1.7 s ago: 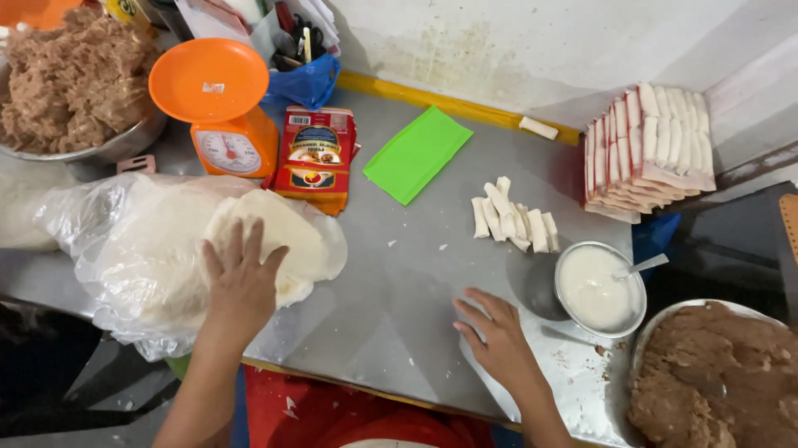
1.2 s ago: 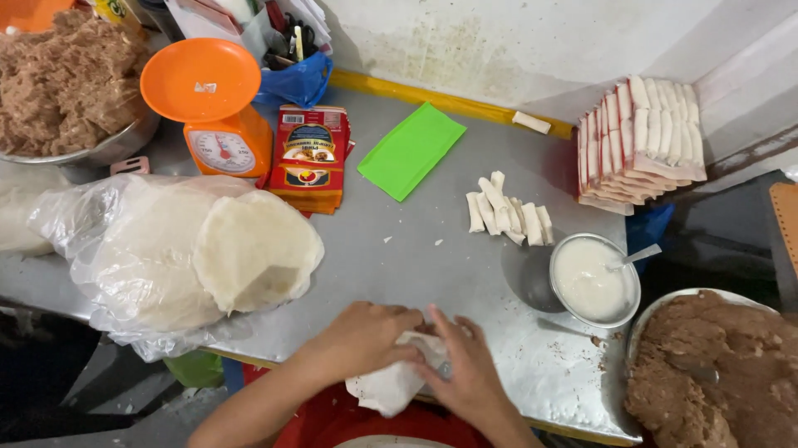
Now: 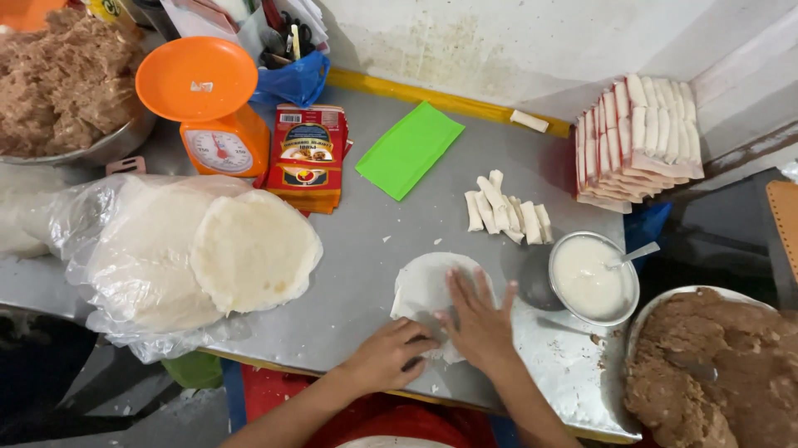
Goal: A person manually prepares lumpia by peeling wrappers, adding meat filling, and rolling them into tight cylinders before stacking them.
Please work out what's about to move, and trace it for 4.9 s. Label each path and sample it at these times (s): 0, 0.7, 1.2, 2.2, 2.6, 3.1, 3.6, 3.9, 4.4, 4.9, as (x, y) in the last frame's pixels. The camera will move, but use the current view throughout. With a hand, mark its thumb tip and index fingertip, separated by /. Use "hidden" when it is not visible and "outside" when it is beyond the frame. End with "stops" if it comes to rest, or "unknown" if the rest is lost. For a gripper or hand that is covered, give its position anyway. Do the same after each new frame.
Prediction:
thin round lumpia wrapper: (441, 302) (443, 309) (444, 307) (444, 307) (444, 307) (453, 294) (450, 292) (450, 289) (457, 296) (441, 308)
metal filling spreader: (698, 371) hidden hidden (457, 328) (461, 333) (568, 338) (698, 345) stops
left hand: (426, 359)/(439, 346) (424, 352)/(434, 347) (421, 349)/(436, 341) (424, 353)/(427, 349) (412, 350)/(427, 346) (436, 272)/(436, 257) (432, 319)/(443, 307) (399, 303)/(421, 291) (406, 308)/(417, 309) (413, 347)/(437, 321)
right hand: (436, 311)/(450, 271) (484, 328)/(484, 302) (720, 346)/(722, 364) (511, 354)/(471, 331) (523, 356)/(478, 332) (643, 345)/(640, 333) (477, 325)/(469, 321) (484, 348)/(471, 311) (503, 347)/(487, 313) (443, 356)/(439, 326)

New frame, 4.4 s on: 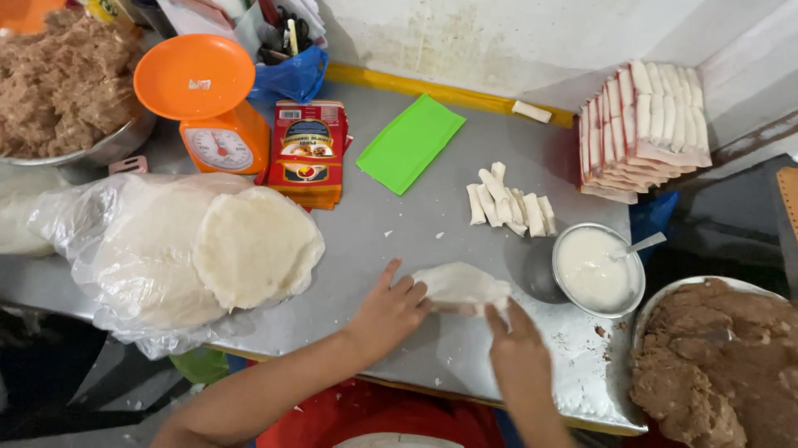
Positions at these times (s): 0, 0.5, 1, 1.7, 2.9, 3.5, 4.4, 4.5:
thin round lumpia wrapper: (460, 290) (444, 302) (447, 297) (453, 286) (537, 213) hidden hidden hidden
thin round lumpia wrapper: (257, 248) (257, 248) (257, 248) (257, 248) (268, 243) (440, 245) (430, 285) (434, 294)
left hand: (409, 302)/(420, 303) (416, 341)/(440, 315) (440, 318)/(446, 304) (445, 281)/(443, 280) (237, 241)/(205, 230) (441, 304)/(448, 292) (430, 303)/(432, 308) (409, 287)/(417, 292)
right hand: (507, 340)/(490, 306) (447, 350)/(442, 320) (445, 329)/(447, 305) (463, 287)/(459, 290) (535, 231)/(535, 219) (454, 302)/(456, 284) (443, 316)/(460, 304) (459, 315)/(467, 290)

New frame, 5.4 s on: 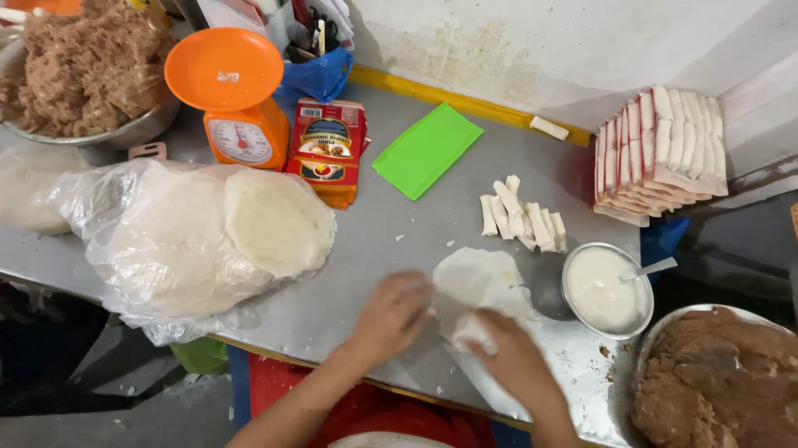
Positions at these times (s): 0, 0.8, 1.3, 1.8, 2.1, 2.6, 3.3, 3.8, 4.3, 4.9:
thin round lumpia wrapper: (480, 296) (452, 301) (460, 304) (458, 312) (457, 311) (459, 312) (457, 310) (460, 307) (460, 295) (459, 296)
metal filling spreader: (711, 362) (711, 362) (711, 362) (711, 362) (651, 355) (570, 344) (482, 333) (608, 328) (699, 382) (699, 382)
left hand: (432, 311)/(433, 289) (435, 348)/(436, 339) (421, 353)/(427, 349) (431, 351)/(442, 338) (431, 350)/(445, 342) (431, 351)/(446, 343) (430, 353)/(441, 345) (444, 334)/(448, 331) (446, 324)/(460, 298) (414, 302)/(427, 286)
right hand: (465, 341)/(468, 311) (434, 316)/(444, 283) (420, 307)/(424, 272) (603, 346)/(642, 320) (713, 390)/(714, 390) (698, 362)/(696, 352) (539, 361)/(492, 334) (652, 371)/(637, 361) (468, 333)/(464, 295) (479, 349)/(478, 316)

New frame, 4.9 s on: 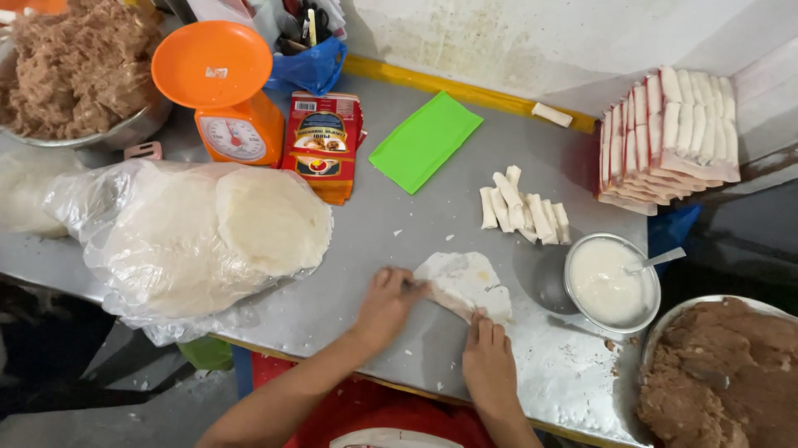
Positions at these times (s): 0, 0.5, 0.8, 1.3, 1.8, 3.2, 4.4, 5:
thin round lumpia wrapper: (461, 289) (450, 296) (460, 298) (462, 295) (464, 292) (542, 214) hidden hidden
thin round lumpia wrapper: (274, 220) (274, 220) (274, 220) (274, 220) (274, 220) (271, 219) (465, 273) (437, 289)
left hand: (414, 296)/(428, 280) (418, 333)/(424, 326) (439, 345)/(454, 325) (446, 305)/(452, 306) (457, 298)/(455, 297) (243, 220)/(211, 209) (418, 294)/(423, 277) (408, 282)/(418, 266)
right hand: (481, 342)/(480, 310) (465, 359)/(450, 319) (455, 346)/(452, 322) (472, 315)/(464, 304) (472, 303)/(471, 300) (516, 225)/(535, 215) (426, 300)/(428, 291) (461, 309)/(463, 284)

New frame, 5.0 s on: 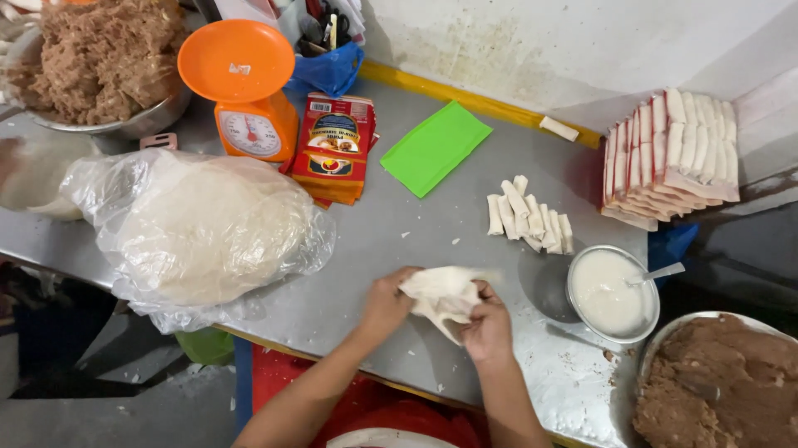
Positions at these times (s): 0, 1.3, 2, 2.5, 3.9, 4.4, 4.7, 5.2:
thin round lumpia wrapper: (444, 294) (481, 312) (462, 324) (458, 324) (460, 324) (461, 324) (460, 322) (467, 318)
metal filling spreader: (706, 391) (706, 391) (706, 391) (706, 391) (499, 343) (478, 346) (483, 344) (487, 367)
left hand: (415, 285)/(426, 270) (461, 360)/(453, 345) (432, 340)/(429, 298) (438, 370)/(441, 342) (436, 366)/(442, 362) (438, 363)/(440, 363) (430, 362)/(446, 353) (474, 331)/(452, 338)
right hand: (466, 315)/(470, 291) (612, 313)/(618, 287) (429, 327)/(433, 289) (477, 340)/(491, 306) (568, 386)/(512, 346) (532, 377)/(491, 347) (530, 375)/(492, 348) (503, 400)/(489, 368)

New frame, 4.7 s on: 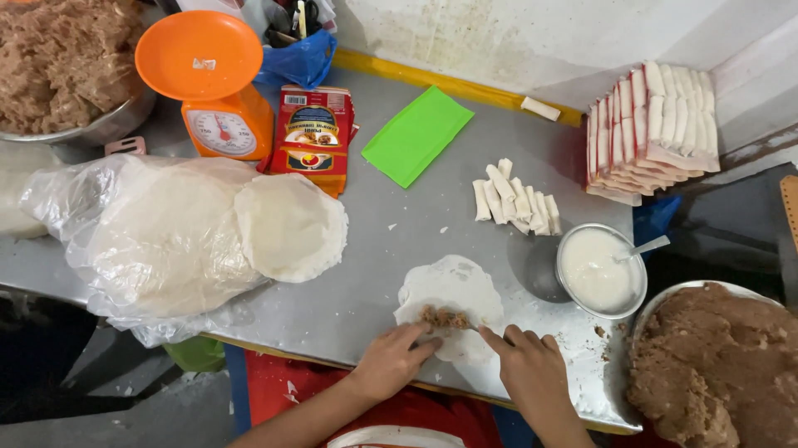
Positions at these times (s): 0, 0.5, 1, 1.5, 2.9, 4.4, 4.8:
thin round lumpia wrapper: (450, 307) (457, 303) (471, 294) (454, 289) (449, 305) (454, 305) (525, 191)
metal filling spreader: (474, 327) (479, 350) (581, 351) (710, 351) stops
left hand: (423, 350)/(438, 340) (464, 315)/(443, 324) (460, 299)/(447, 277) (440, 321)/(456, 308) (422, 334)/(436, 321) (434, 305)/(440, 300) (255, 226)/(237, 218)
right hand: (522, 354)/(483, 330) (497, 380)/(481, 351) (704, 380)/(709, 390) (450, 337)/(446, 314) (452, 345)/(455, 321) (459, 311)/(456, 305) (519, 192)/(534, 185)

